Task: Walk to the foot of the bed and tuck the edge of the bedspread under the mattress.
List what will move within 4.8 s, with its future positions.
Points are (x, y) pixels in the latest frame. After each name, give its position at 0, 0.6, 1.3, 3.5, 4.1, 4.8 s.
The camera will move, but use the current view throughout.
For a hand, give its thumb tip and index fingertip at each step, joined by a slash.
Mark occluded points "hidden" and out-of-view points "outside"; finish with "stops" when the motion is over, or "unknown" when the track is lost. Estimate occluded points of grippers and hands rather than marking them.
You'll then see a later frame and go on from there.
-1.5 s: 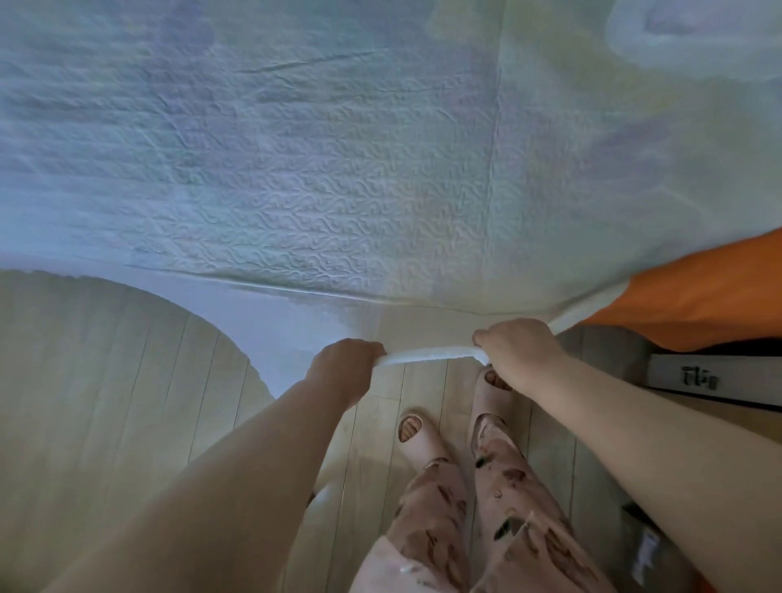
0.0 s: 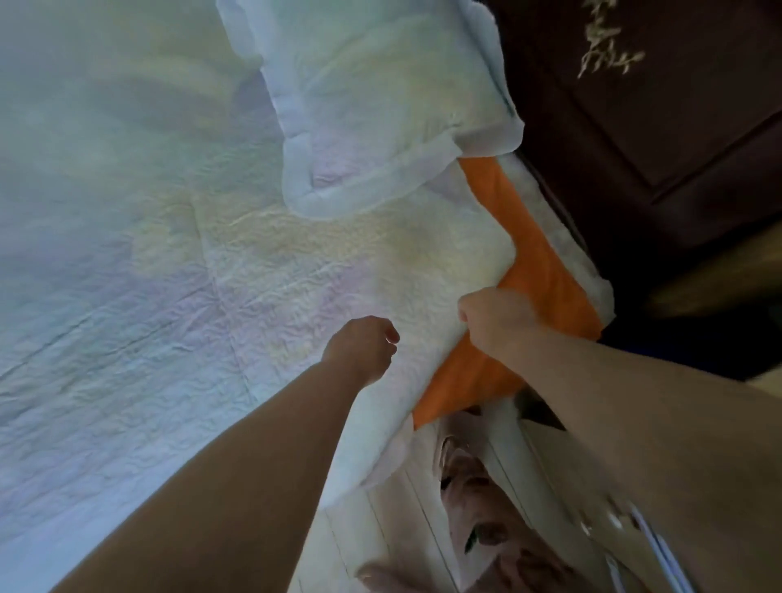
pastel quilted bedspread: (195, 293) (259, 256) (261, 202) (316, 221) (244, 207) (289, 219)
left hand: (391, 338)/(395, 333) (463, 249)/(469, 245) (477, 200)/(482, 193) (538, 276)/(526, 270) (484, 262)/(481, 263) (489, 247)/(494, 238)
right hand: (478, 308)/(463, 303) (502, 264)/(510, 245) (504, 243)/(499, 240) (573, 345)/(558, 343) unknown

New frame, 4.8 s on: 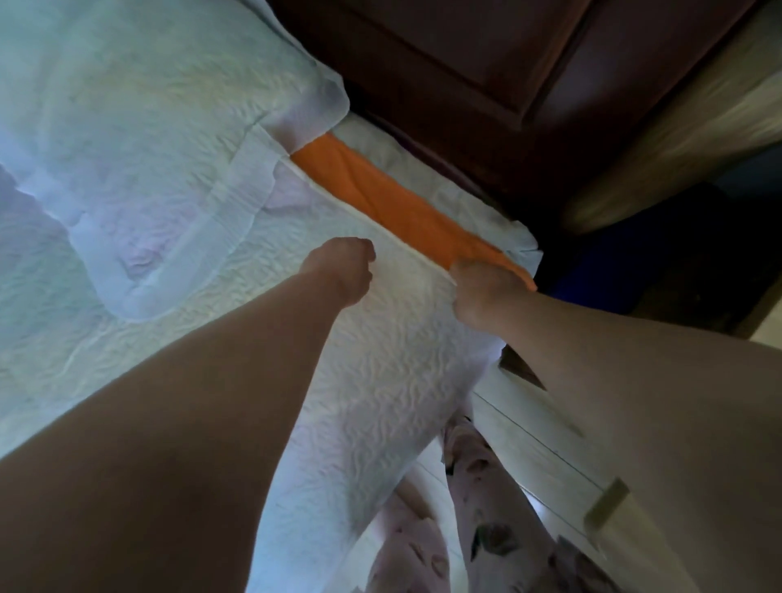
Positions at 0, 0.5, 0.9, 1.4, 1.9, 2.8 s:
pastel quilted bedspread: (110, 355) (159, 352) (59, 355) (32, 354) stops
pastel ruffled pillow: (141, 122) (141, 122) (141, 122) (168, 127) (76, 96) (211, 171)
left hand: (364, 268)/(368, 247) (398, 238)/(401, 224) (258, 240)/(222, 201) (213, 212)/(191, 173) (206, 224)/(218, 218) (382, 352)/(389, 300)
right hand: (461, 299)/(457, 275) (474, 274)/(479, 282) (371, 272)/(365, 258) (310, 263)/(290, 231) (283, 182)/(278, 210) (465, 218)/(496, 201)

